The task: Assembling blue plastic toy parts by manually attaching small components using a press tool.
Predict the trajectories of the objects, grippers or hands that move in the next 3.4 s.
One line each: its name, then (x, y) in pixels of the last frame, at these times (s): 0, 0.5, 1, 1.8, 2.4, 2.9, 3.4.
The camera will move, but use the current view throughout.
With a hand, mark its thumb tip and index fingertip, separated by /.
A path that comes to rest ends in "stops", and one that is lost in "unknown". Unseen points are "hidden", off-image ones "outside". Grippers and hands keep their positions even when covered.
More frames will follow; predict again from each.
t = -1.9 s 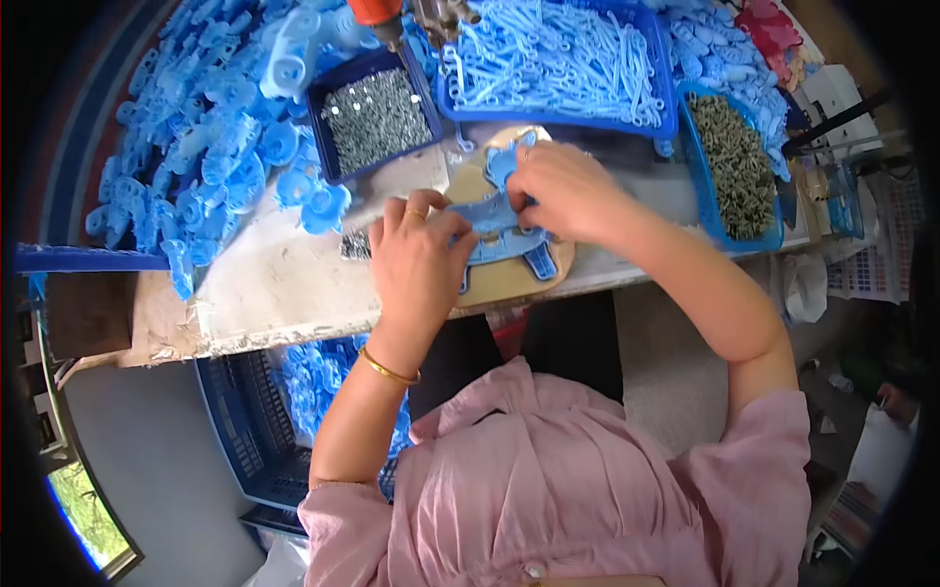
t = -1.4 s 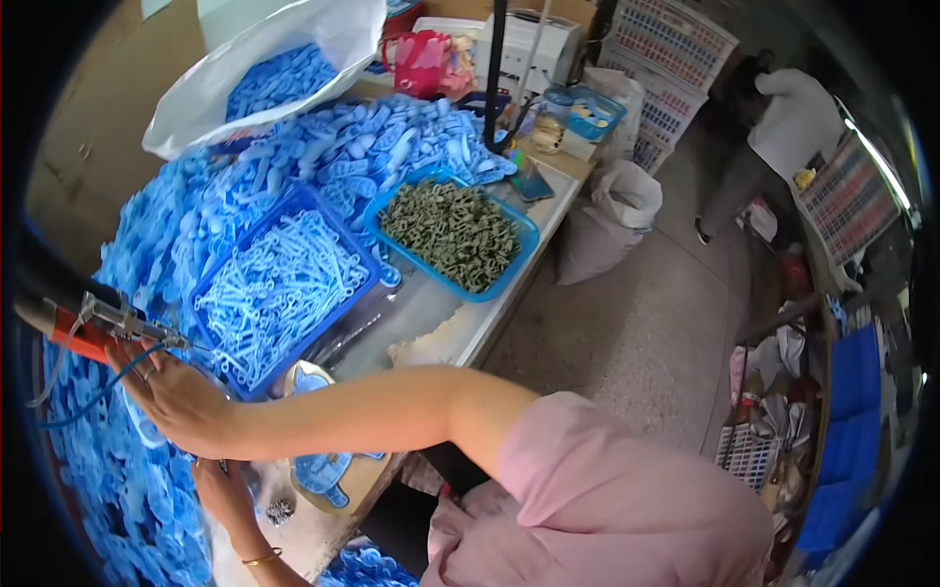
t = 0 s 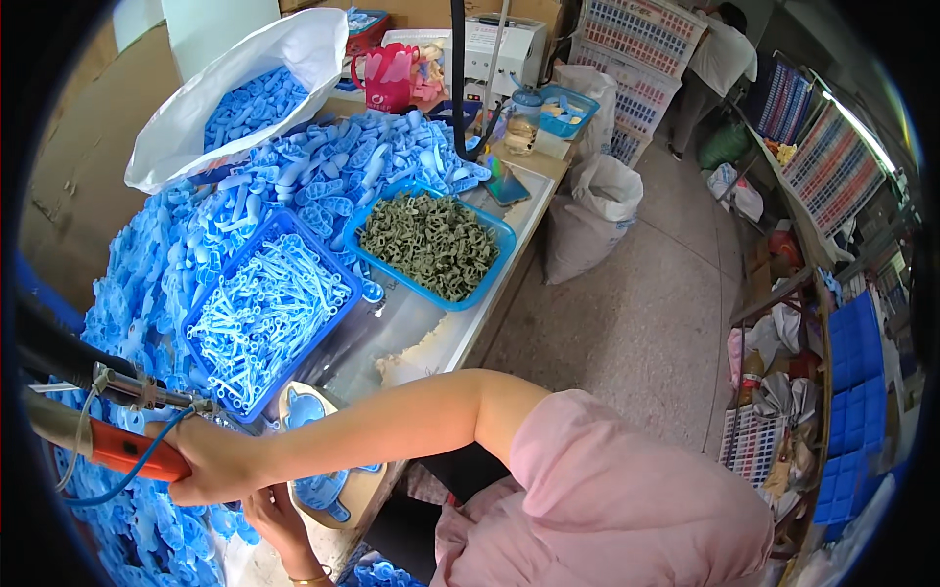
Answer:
orange electric screwdriver: (135, 452) (157, 471) (192, 478) (237, 390) (249, 387) (195, 420) (154, 409)
blue cat-shaped toy shell: (317, 481) (317, 481) (317, 481) (314, 486) (315, 489) (307, 489) (305, 462)
left hand: (271, 474)/(265, 471) (302, 490)/(298, 484) (327, 533)/(319, 525) (364, 490)/(326, 473) (365, 488)/(327, 471) (358, 499)/(320, 483) (362, 475)/(339, 458)
right hand: (184, 494)/(165, 461) (210, 517)/(176, 486) (231, 517)/(203, 489) (226, 491)/(219, 473) (242, 491)/(239, 481) (188, 508)/(170, 457) unknown

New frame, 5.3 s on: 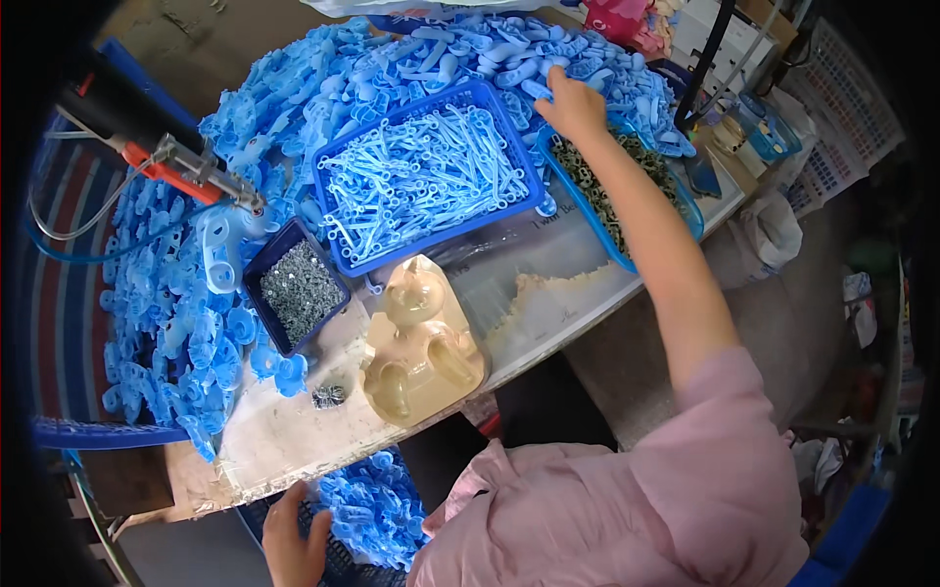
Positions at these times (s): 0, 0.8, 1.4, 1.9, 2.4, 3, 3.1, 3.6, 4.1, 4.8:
blue cat-shaped toy shell: hidden hidden hidden hidden (197, 349) (235, 398) (276, 395) (405, 348) (409, 343) (421, 341)
small blue toy leg: (539, 91) (490, 346) (440, 343) (376, 384) (380, 406) stops
small blue toy leg: hidden hidden (608, 104) (462, 348) (470, 348) (462, 364) stops
left hand: (323, 519)/(300, 492) (471, 386)/(474, 352) (432, 387)/(424, 349) (400, 417)/(387, 393) (330, 407)/(320, 376) (238, 450)/(236, 427) (264, 452)/(263, 418) (408, 400)/(353, 352) (413, 403)/(365, 353) (417, 392)/(389, 346)
right hand: (547, 103)/(559, 85) (574, 124)/(571, 112) (593, 114)/(599, 107) (479, 371)/(468, 349) (476, 366)/(468, 359) (438, 376)/(420, 361) (400, 388)/(377, 358) (446, 378)/(412, 372) (449, 373)/(415, 367) (471, 182)/(479, 176)

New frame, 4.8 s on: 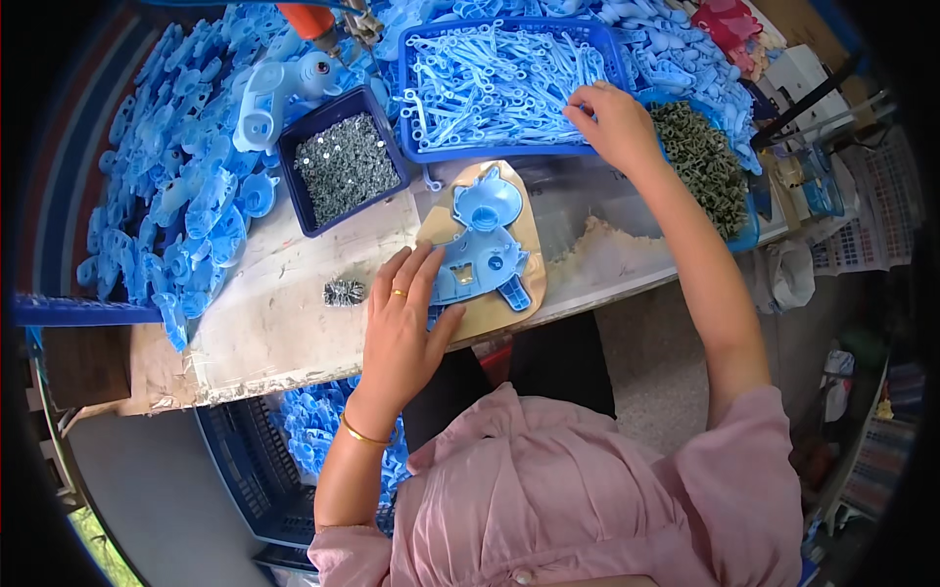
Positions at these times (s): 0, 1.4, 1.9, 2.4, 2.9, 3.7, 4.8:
thin blue link rod: (576, 106) (504, 290) (530, 285) (512, 285) (494, 280) (462, 271) (457, 268)
small olive plastic connector: hidden (723, 177) (603, 234) (530, 275) (501, 278) (491, 263) (489, 259)
left hand: (453, 310)/(439, 249) (492, 314)/(501, 288) (521, 293)/(512, 286) (519, 288)/(495, 280) (496, 299)/(484, 280) (448, 282)/(433, 259) (342, 201)/(327, 204)
right hand: (563, 113)/(570, 111) (718, 180)/(715, 168) (603, 213)/(597, 216) (528, 265)/(535, 274) (510, 281)/(501, 262) (498, 258)/(487, 243) (309, 14)/outside

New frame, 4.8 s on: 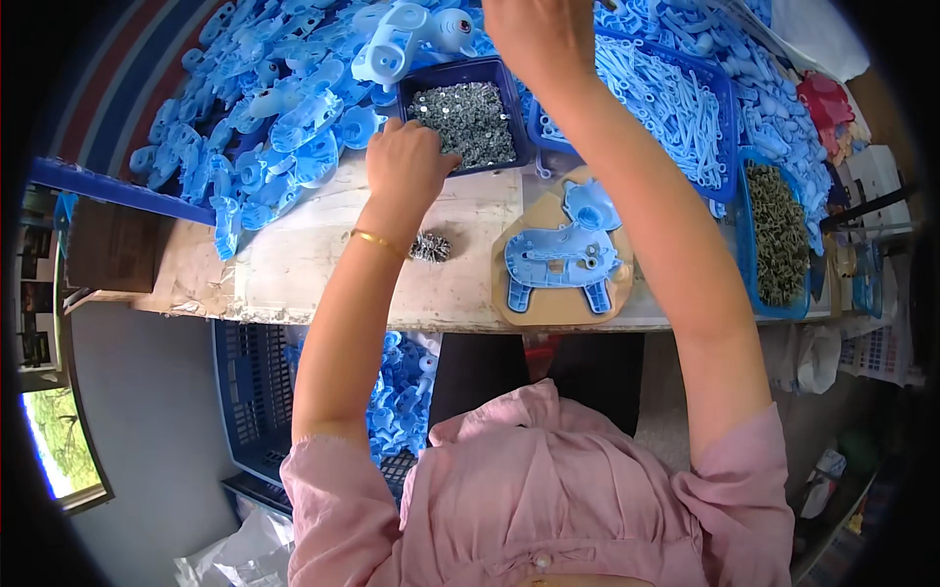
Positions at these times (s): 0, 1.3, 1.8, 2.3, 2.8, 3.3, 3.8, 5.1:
orange electric screwdriver: hidden (564, 66) (582, 95) (559, 121) (553, 141) (541, 123) (484, 5) (484, 5)
black pneumatic screwdriver with metal feeder: hidden hidden hidden hidden hidden hidden (561, 54) (636, 176)
blue cat-shaped toy shell: (566, 247) (566, 247) (568, 254) (562, 259) (556, 265) (554, 262) (573, 248) (572, 252)
left hand: (447, 158)/(430, 157) (482, 151)/(474, 136) (562, 236)/(538, 225) (546, 270)/(518, 216) (542, 282)/(521, 215) (544, 281)/(521, 213) (553, 300)/(558, 268) (573, 290)/(576, 278)
right hand: outside (539, 104)/(511, 37) (516, 127)/(517, 84) (494, 171)/(491, 142) (498, 179)/(497, 161) (482, 175)/(491, 150) (770, 23)/outside (683, 75)/(707, 12)

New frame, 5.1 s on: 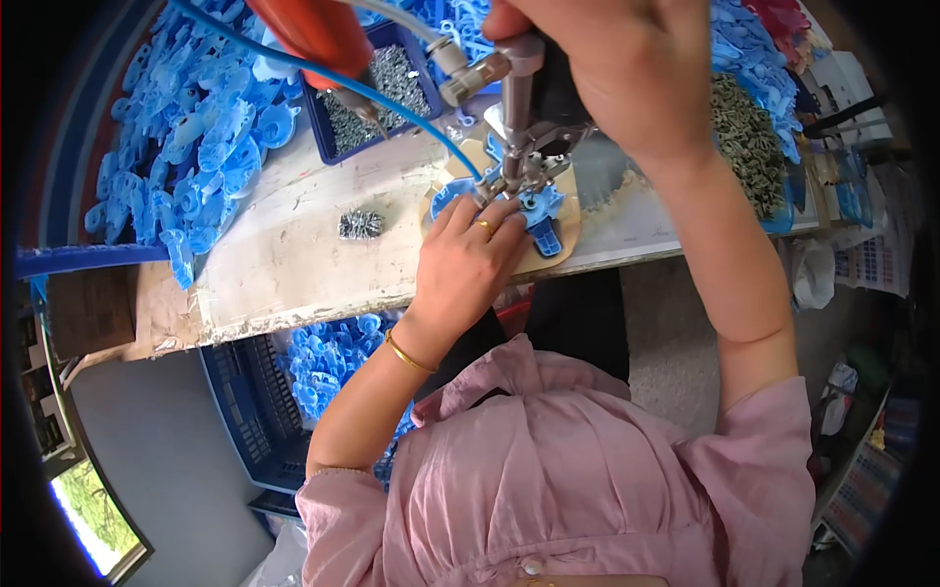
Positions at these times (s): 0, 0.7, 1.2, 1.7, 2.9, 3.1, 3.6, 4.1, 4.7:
black pneumatic screwdriver with metal feeder: (540, 95) outside stops
blue cat-shaped toy shell: (507, 198) (314, 389) hidden hidden hidden hidden hidden hidden hidden
blue cat-shaped toy shell: (287, 41) (287, 41) (287, 41) (287, 41) (287, 41) (303, 11) (382, 145) (494, 187) (494, 186)
small blue toy leg: (545, 238) (313, 445) hidden hidden hidden hidden hidden hidden hidden
small blue toy leg: hidden (729, 51) (678, 84) (537, 216) (448, 252) stops
small blue toy leg: hidden hidden hidden hidden hidden hidden (522, 242) (533, 243) (544, 244)
left hand: (516, 238)/(516, 224) (289, 436)/(280, 393) (453, 314)/(449, 254) (540, 274)/(546, 229) (301, 59)/(254, 45) (289, 46)/(256, 31) (360, 211)/(336, 185) (460, 257)/(441, 202) (477, 257)/(466, 189)
right hand: outside (726, 51)/(727, 36) (696, 103)/(688, 87) (706, 44)/(710, 26) (471, 229)/(479, 200) (483, 233)/(487, 212) (505, 218)/(502, 205) (519, 240)/(489, 227) (524, 204)/(505, 191)

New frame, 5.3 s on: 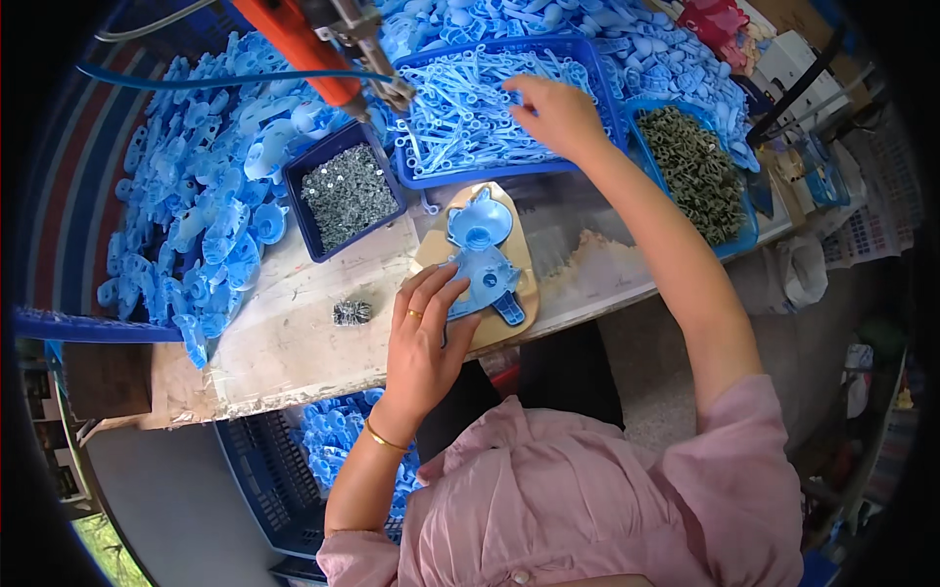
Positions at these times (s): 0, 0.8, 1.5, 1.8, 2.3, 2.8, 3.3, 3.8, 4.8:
thin blue link rod: (513, 97) (522, 292) (496, 283) (513, 281) (515, 286) (501, 297) (453, 285) (460, 286) (468, 285)
small olive plastic connector: hidden hidden (694, 166) (645, 181) (526, 273) (515, 291) (492, 267) (496, 276) hidden
left hand: (472, 319)/(467, 280) (509, 304)/(507, 282) (493, 298)/(491, 285) (509, 294)/(503, 280) (520, 292)/(503, 282) (508, 305)/(501, 297) (450, 304)/(425, 263) (448, 298)/(435, 278) (428, 272)/(416, 264)
right hand: (513, 105)/(509, 89) (567, 266)/(559, 258) (701, 148)/(693, 147) (651, 171)/(641, 165) (527, 265)/(520, 266) (512, 292)/(508, 290) (490, 267)/(484, 249) (494, 276)/(488, 262) (289, 73)/(281, 38)

